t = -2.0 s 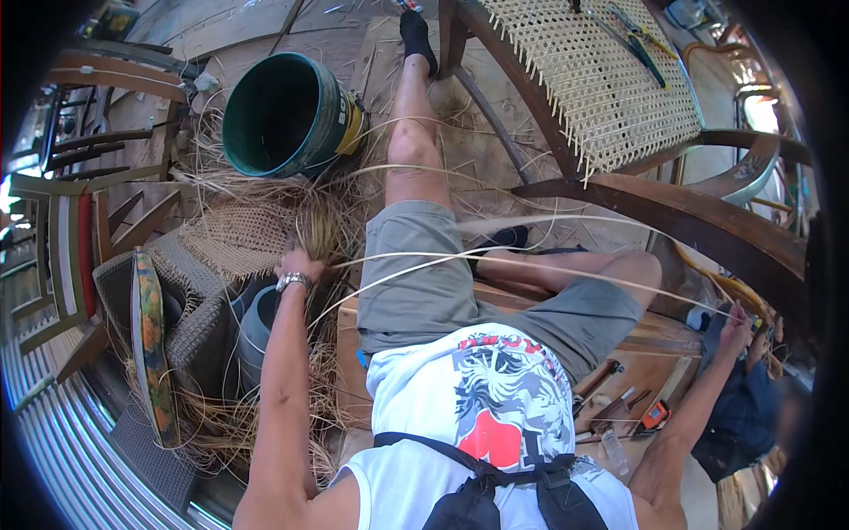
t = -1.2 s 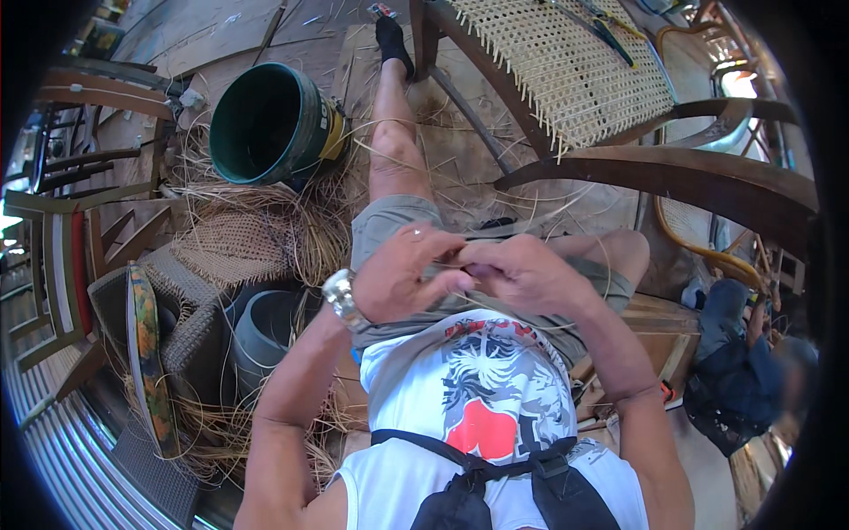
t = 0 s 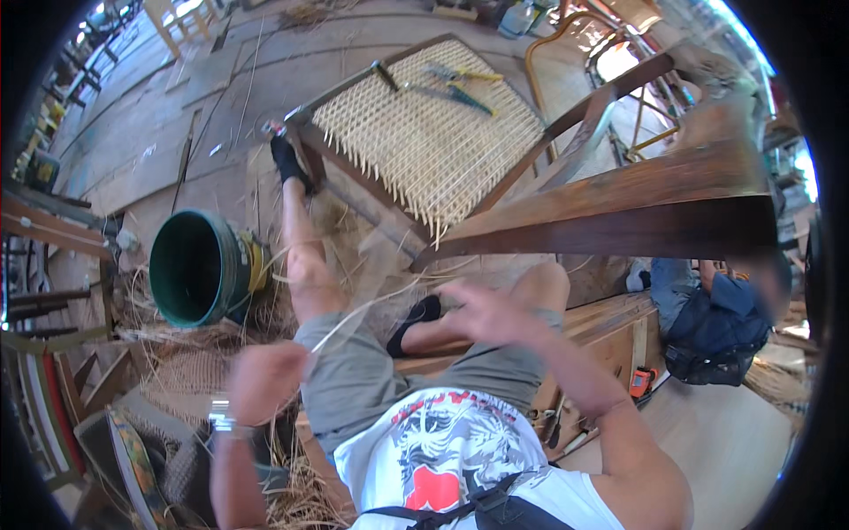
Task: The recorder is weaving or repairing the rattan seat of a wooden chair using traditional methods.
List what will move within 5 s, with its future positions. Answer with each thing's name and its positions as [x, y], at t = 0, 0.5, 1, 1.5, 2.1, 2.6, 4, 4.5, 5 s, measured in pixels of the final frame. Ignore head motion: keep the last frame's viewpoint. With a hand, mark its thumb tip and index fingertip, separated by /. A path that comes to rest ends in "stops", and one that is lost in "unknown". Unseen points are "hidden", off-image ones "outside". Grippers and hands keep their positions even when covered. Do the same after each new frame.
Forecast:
long rattan strand: [371, 303] [445, 310] [423, 301] [432, 309] [426, 336] [386, 309] [323, 320] [308, 299] [327, 341]
left hand: [305, 367]/[307, 362] [341, 355]/[344, 357] [285, 347]/[283, 353] [275, 351]/[271, 355] [402, 342]/[402, 337] [267, 322]/[268, 322] [129, 317]/[133, 313] [69, 274]/[60, 275] [278, 351]/[286, 363]
right hand: [449, 319]/[442, 289] [576, 252]/[558, 259] [607, 230]/[600, 233] [646, 214]/[637, 214] [447, 346]/[441, 337] [501, 279]/[498, 282] [563, 302]/[567, 306] [480, 315]/[492, 320] [400, 334]/[420, 341]

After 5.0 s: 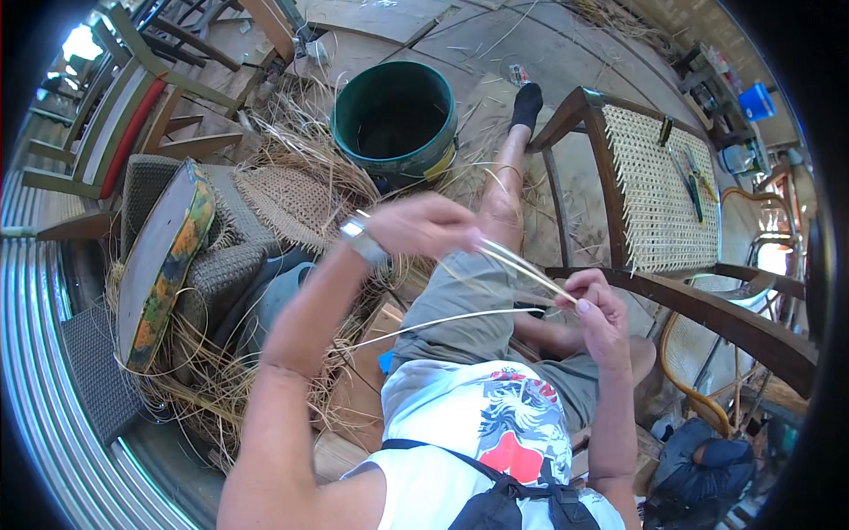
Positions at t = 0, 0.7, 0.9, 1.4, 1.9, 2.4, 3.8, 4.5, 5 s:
long rattan strand: [524, 266] [436, 171] [472, 164] [455, 126] [495, 174] [524, 256] [499, 236] [454, 265] [467, 163]
left hand: [479, 241]/[466, 255] [232, 51]/[221, 53] [243, 47]/[242, 62] [398, 198]/[402, 196] [229, 78]/[208, 62] [458, 210]/[475, 212] [404, 213]/[414, 211] [426, 239]/[446, 236] [336, 203]/[341, 201]
right hand: [577, 306]/[583, 321] [589, 320]/[590, 331] [585, 315]/[583, 329] [505, 261]/[495, 278] [532, 258]/[522, 259] [474, 300]/[484, 264] [543, 336]/[544, 326] [498, 306]/[498, 305] [598, 186]/[588, 198]

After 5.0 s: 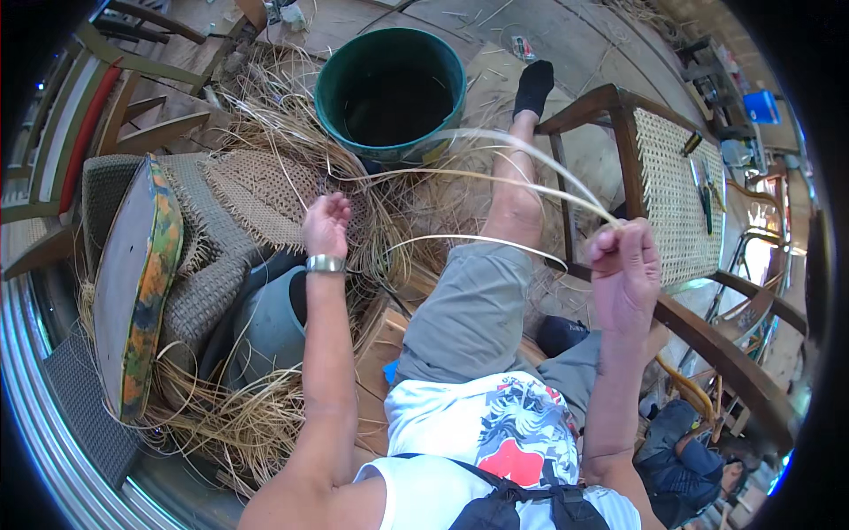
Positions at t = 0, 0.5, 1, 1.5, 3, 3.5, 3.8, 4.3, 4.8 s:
long rattan strand: [491, 178] [483, 186] [474, 203] [477, 173] [345, 149] [315, 77] [290, 184] [249, 136] [388, 28]
blue sponge: hidden hidden hidden [337, 167] [307, 261] [263, 258] [313, 217] [336, 177] [283, 59]
left hand: [323, 195]/[328, 192] [374, 181]/[373, 182] [356, 184]/[354, 182] [357, 194]/[328, 178] [324, 265]/[306, 247] [283, 251]/[267, 244] [318, 194]/[337, 210] [259, 151]/[305, 152] [187, 65]/[239, 57]
right hand: [637, 226]/[624, 235] [640, 240]/[625, 251] [617, 247]/[608, 255] [640, 230]/[624, 241] [386, 150]/[384, 167] [368, 120]/[367, 138] [331, 206]/[340, 216] [336, 190]/[345, 187] [624, 43]/[616, 65]

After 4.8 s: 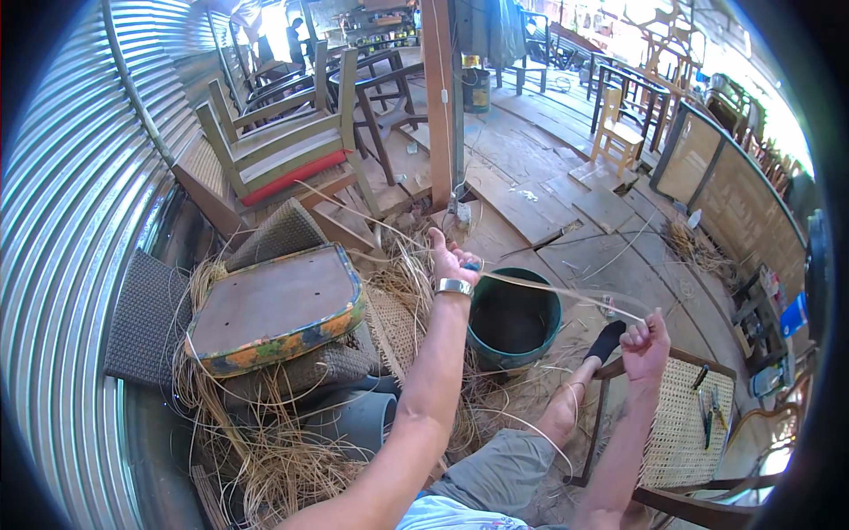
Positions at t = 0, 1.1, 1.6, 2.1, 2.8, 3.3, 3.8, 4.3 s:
long rattan strand: [537, 285] [537, 340] [605, 330] [508, 275] [714, 311] [638, 349] [550, 379] [562, 376]
blue sponge: [472, 268] [511, 338] [466, 320] [498, 331] [428, 349] [480, 327] [448, 309] [423, 295]
left hand: [422, 228]/[449, 247] [465, 301]/[486, 317] [430, 292]/[450, 305] [470, 281]/[483, 298] [407, 327]/[419, 338] [466, 309]/[475, 311] [453, 293]/[464, 311] [414, 267]/[416, 282]
right hand: [655, 312]/[646, 328] [567, 333]/[560, 333] [796, 284]/[794, 285] [533, 318]/[527, 319] [777, 294]/[773, 284] [541, 305]/[535, 305] [480, 361]/[484, 368] [688, 370]/[680, 362]

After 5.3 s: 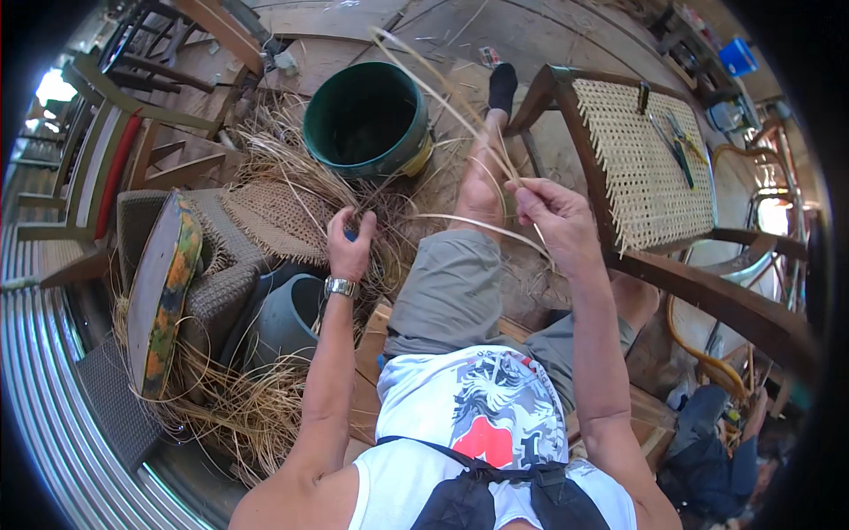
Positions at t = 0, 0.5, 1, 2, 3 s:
long rattan strand: [464, 126] [465, 153] [494, 207] [559, 243] [535, 258]
blue sponge: [352, 231] [346, 212] stops
left hand: [373, 221]/[354, 212] [441, 144]/[455, 144] [244, 71]/[248, 82] [283, 122]/[288, 120] [409, 184]/[400, 188]
right hand: [519, 192]/[509, 185] [513, 223]/[504, 218] [612, 333]/[606, 336] [689, 356]/[695, 357] [613, 323]/[611, 330]

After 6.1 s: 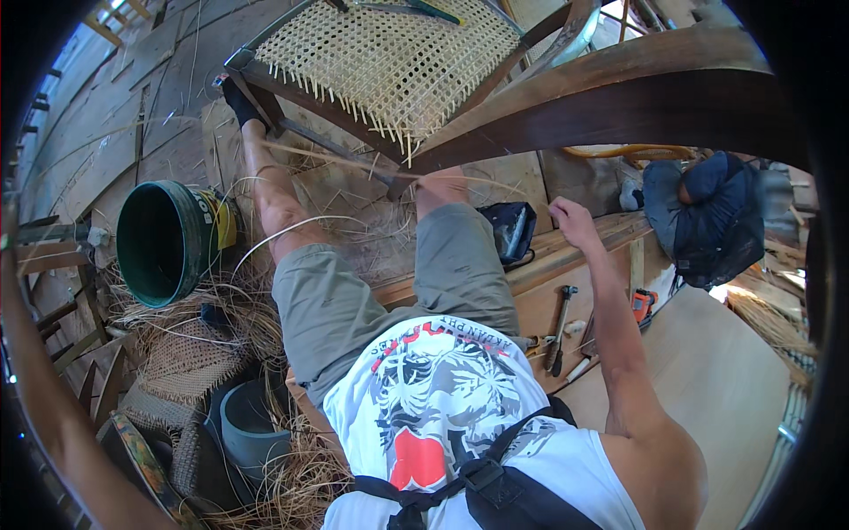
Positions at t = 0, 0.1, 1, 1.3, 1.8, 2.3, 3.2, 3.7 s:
long rattan strand: [332, 159] [325, 170] [364, 125] [377, 120] [468, 104] [446, 161] [565, 210] [441, 223]
wooden chair with woven rattan seat: [398, 66] [398, 66] [394, 48] [396, 42] [388, 43] [390, 50] [432, 86] [432, 86]
right hand: [556, 211]/[555, 213] [542, 214]/[539, 215] [450, 192]/[451, 185] [491, 171]/[489, 160] [571, 126]/[558, 123] [584, 164]/[567, 147] [623, 227]/[616, 222] [531, 324]/[527, 322]

